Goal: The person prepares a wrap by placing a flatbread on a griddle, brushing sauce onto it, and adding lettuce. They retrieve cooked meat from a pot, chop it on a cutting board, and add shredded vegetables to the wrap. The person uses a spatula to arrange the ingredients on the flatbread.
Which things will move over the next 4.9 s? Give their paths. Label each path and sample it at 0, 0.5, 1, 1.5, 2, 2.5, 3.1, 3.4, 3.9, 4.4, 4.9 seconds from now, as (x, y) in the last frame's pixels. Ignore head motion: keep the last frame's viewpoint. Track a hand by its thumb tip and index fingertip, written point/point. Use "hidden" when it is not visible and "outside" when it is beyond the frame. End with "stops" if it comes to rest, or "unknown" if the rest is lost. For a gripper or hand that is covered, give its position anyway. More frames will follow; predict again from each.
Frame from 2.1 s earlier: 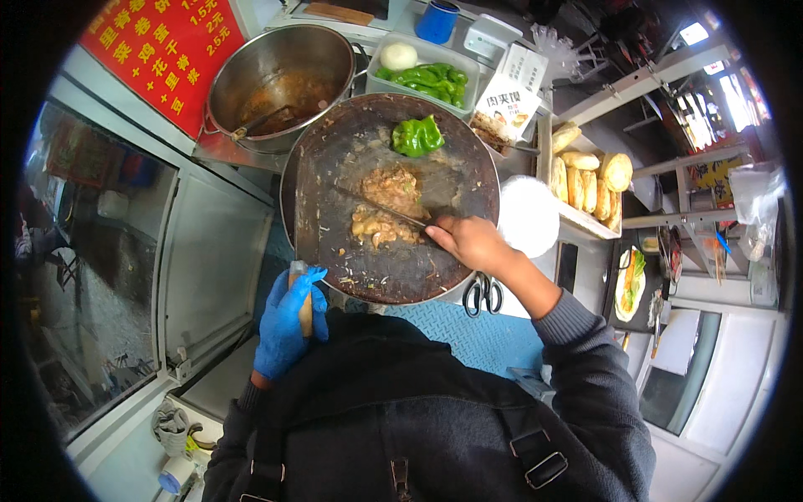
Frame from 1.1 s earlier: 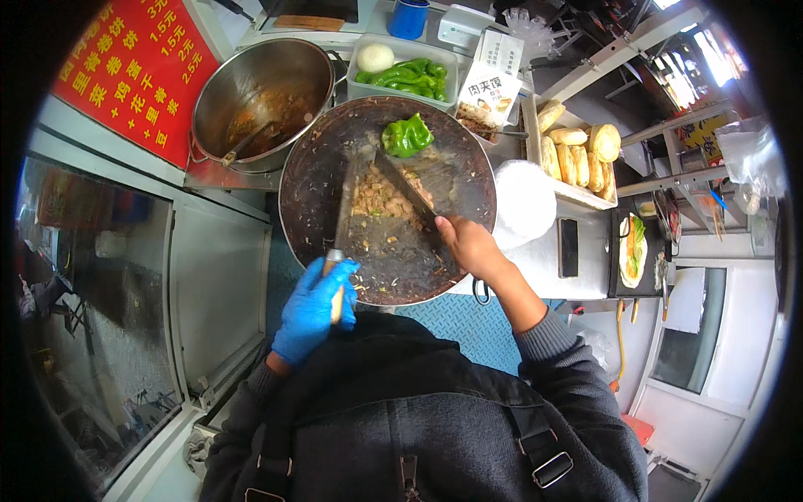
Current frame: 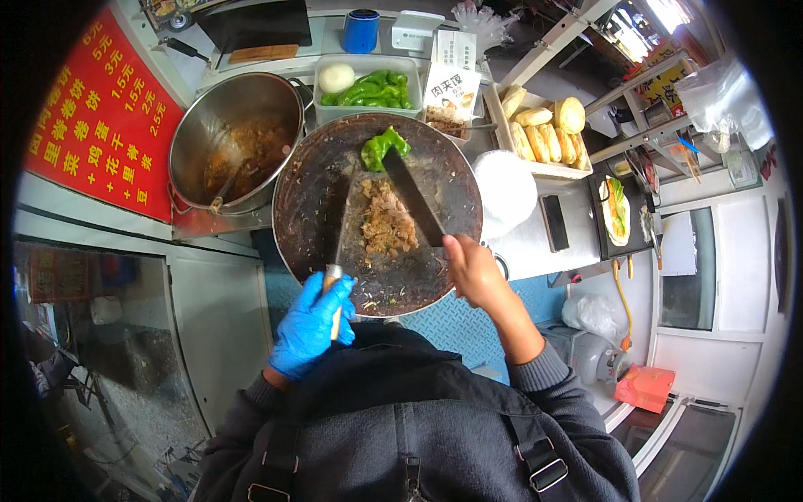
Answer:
cleaver with pale wooden handle: (339, 235) (330, 233) (333, 233) (360, 232) (372, 230) stops
dark-bladed cleaver: (420, 210) (428, 211) (444, 220) (448, 233) hidden hidden hidden (644, 238) stops
left hand: (343, 285)/(351, 283) (331, 282)/(343, 279) (338, 281)/(344, 279) (360, 276)/(346, 274) (529, 245)/(534, 217) (609, 228)/(612, 223) (636, 236)/(635, 233) (645, 249)/(643, 245) (655, 255)/(655, 251) (659, 241)/(656, 245) (651, 232)/(648, 245)
right hand: (438, 241)/(443, 259) (434, 242)/(437, 263) (452, 242)/(453, 261) (444, 247)/(450, 263) (582, 319)/(581, 321) (631, 297)/(630, 299) (645, 246)/(652, 239) (650, 242)/(652, 244) (649, 249)/(652, 247) (655, 255)/(651, 254) (650, 252)/(651, 246)

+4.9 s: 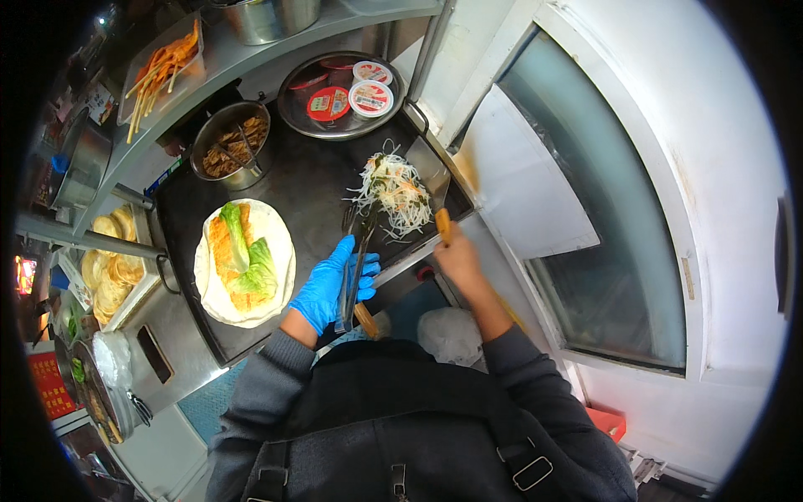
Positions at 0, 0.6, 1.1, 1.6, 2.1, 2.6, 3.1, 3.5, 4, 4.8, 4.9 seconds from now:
metal tongs: (353, 269) (332, 264) (337, 258) (337, 263) (324, 265) (331, 264) (335, 262) (332, 263) stops
wide metal spatula with wooden handle: (437, 197) (429, 231) (422, 196) (450, 223) (430, 228) (432, 208) (451, 219) (443, 225) (446, 199) (435, 218) (427, 211)
pile of shredded vegetables with kelp: (394, 192) (389, 205) (393, 202) (394, 202) (396, 222) (403, 220) (408, 221) (404, 228) (407, 217) (391, 202) (393, 205)
left hand: (349, 237)/(375, 259) (328, 233)/(357, 257) (336, 225)/(364, 250) (333, 232)/(362, 256) (313, 234)/(348, 253) (323, 232)/(357, 254) (328, 228)/(363, 249) (321, 230)/(359, 249) (316, 237)/(354, 254) stops
right hand: (441, 241)/(451, 220) (487, 256)/(470, 230) (455, 221)/(444, 195) (484, 246)/(476, 221) (466, 244)/(449, 222) (469, 232)/(453, 207) (474, 248)/(466, 223) (477, 253)/(461, 227) (478, 218)/(465, 199) (476, 235)/(461, 213) (471, 234)/(458, 211)

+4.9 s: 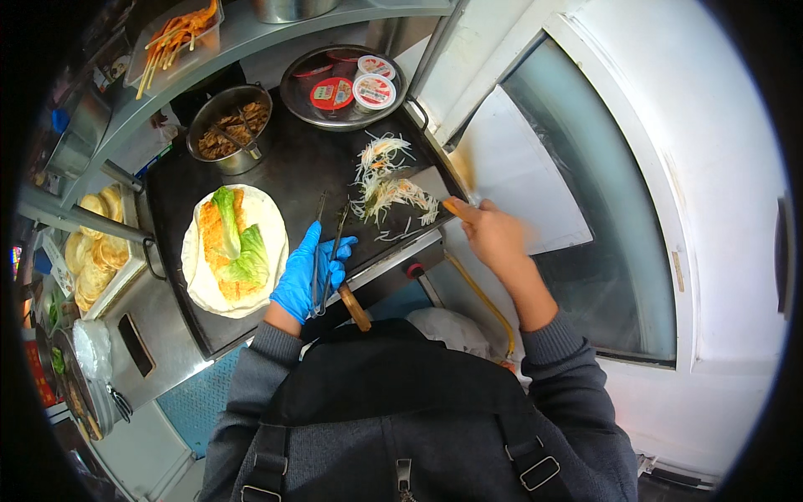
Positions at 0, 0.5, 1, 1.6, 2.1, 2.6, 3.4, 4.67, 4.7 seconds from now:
metal tongs: (327, 256) (328, 260) (327, 262) (326, 262) (321, 264) (332, 259) (315, 263) (374, 211) (377, 208)
wide metal spatula with wooden handle: (438, 195) (441, 198) (426, 174) (445, 192) (455, 181) (432, 169) (448, 211) (426, 213) (426, 213)
pile of shredded vegetables with kelp: (394, 195) (398, 208) (398, 204) (398, 210) (397, 204) (400, 204) (399, 212) (413, 204) (413, 204)
left hand: (316, 223)/(354, 242) (320, 225)/(356, 245) (315, 231)/(353, 249) (313, 232)/(351, 250) (310, 233)/(347, 250) (322, 227)/(358, 246) (303, 228)/(340, 245) (381, 215)/(397, 207) (387, 215)/(402, 205)
right hand: (469, 227)/(457, 204) (465, 227)/(453, 203) (455, 207)/(444, 183) (479, 219)/(462, 197) (483, 206)/(469, 186) (458, 198)/(449, 176) (484, 241)/(466, 222) (394, 264)/(402, 240) (390, 264)/(397, 242)

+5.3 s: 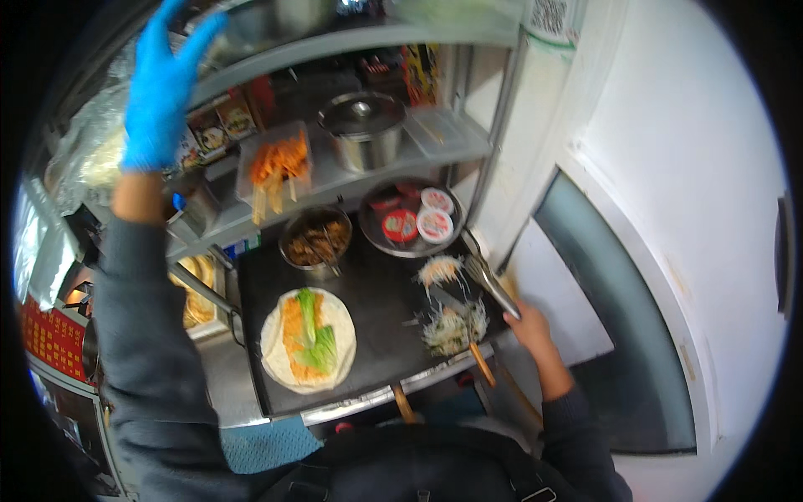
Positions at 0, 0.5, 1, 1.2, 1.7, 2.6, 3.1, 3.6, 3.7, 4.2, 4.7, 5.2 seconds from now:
metal tongs: (493, 286) (461, 277) (451, 276) (449, 272) (448, 284) (445, 314) (470, 284) (474, 289) (471, 282) (448, 281) (454, 272) (445, 316)
small clump of shredded potato and carrot: (439, 271) (439, 270) (434, 270) (435, 271) (427, 284) (404, 320) (400, 329) hidden hidden hidden hidden hidden
steel bowl of shredded potato with plastic wrap: (266, 21) (239, 31) (234, 38) (242, 38) (427, 256) (387, 329) (381, 331) (367, 340) (366, 339) (367, 342) (371, 342) (377, 332)
left hand: (231, 39)/outside (206, 62)/(212, 33) (202, 54)/(208, 43) (190, 53)/(202, 40) (341, 285)/(339, 233) (352, 358)/(330, 332) (344, 358)/(325, 333) (332, 372)/(313, 345) (332, 372)/(313, 346) (331, 375)/(312, 348) (335, 374)/(317, 345) (338, 361)/(320, 335)
right hand: (504, 317)/(515, 306) (468, 294)/(483, 292) (471, 292)/(475, 286) (470, 289)/(476, 283) (465, 282)/(470, 283) (481, 336)/(477, 334) (498, 310)/(496, 314) (493, 307)/(500, 297) (489, 299)/(495, 289) (465, 294)/(473, 281) (477, 283)/(480, 282) (480, 328)/(481, 320)

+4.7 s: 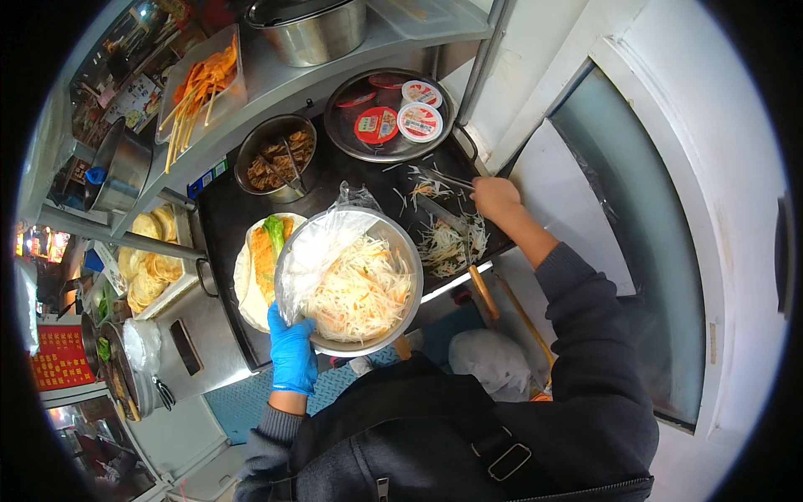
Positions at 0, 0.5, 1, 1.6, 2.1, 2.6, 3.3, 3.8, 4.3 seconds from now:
metal tongs: (447, 181) (439, 252) (496, 191) (490, 196) (482, 206) (447, 185) (507, 216) (507, 236) hidden
steel bowl of shredded potato with plastic wrap: (349, 281) (354, 271) (340, 298) hidden hidden hidden hidden hidden hidden
flatbread with sauce and lettuce: (260, 267) (260, 267) (260, 267) (260, 267) (260, 267) (260, 267) (277, 280) stops
left hand: (311, 325)/(287, 292) (311, 312)/(288, 280) (262, 334)/(244, 269) unknown
right hand: (475, 195)/(478, 193) (484, 270)/(485, 256) (521, 223)/(520, 221) (510, 228)/(513, 226) (497, 235)/(510, 228) (470, 209)/(481, 202) (509, 259)/(527, 248) (510, 266)/(523, 263) unknown

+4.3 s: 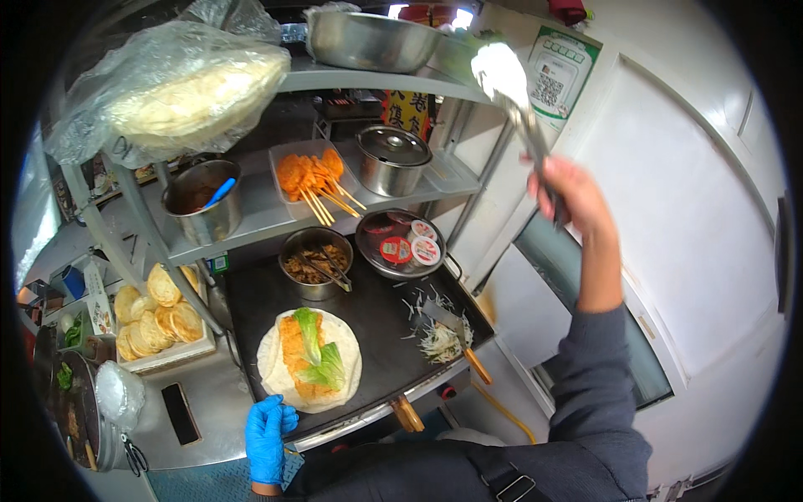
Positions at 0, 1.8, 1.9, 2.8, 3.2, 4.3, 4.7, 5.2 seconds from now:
wide metal spatula with wooden handle: (459, 336) (435, 304) (433, 302) (463, 298) (489, 347) (472, 327) (455, 305) (458, 292)
pile of shredded vegetables with kelp: (443, 338) (443, 338) (443, 338) (445, 335) (444, 338) (430, 317) (432, 324) (435, 330)
left hand: (276, 410)/(278, 402) (267, 392)/(271, 380) (268, 396)/(271, 384) (291, 405)/(290, 391) (301, 389)/(302, 377) (315, 380)/(311, 370) (318, 384)/(315, 374) (319, 386)/(315, 375)
right hand: (541, 160)/(522, 162) (462, 333)/(455, 315) (452, 328)/(444, 312) (476, 319)/(471, 307) (513, 359)/(501, 346) (496, 347)/(486, 331) (472, 326)/(466, 311) (472, 317)/(468, 301)

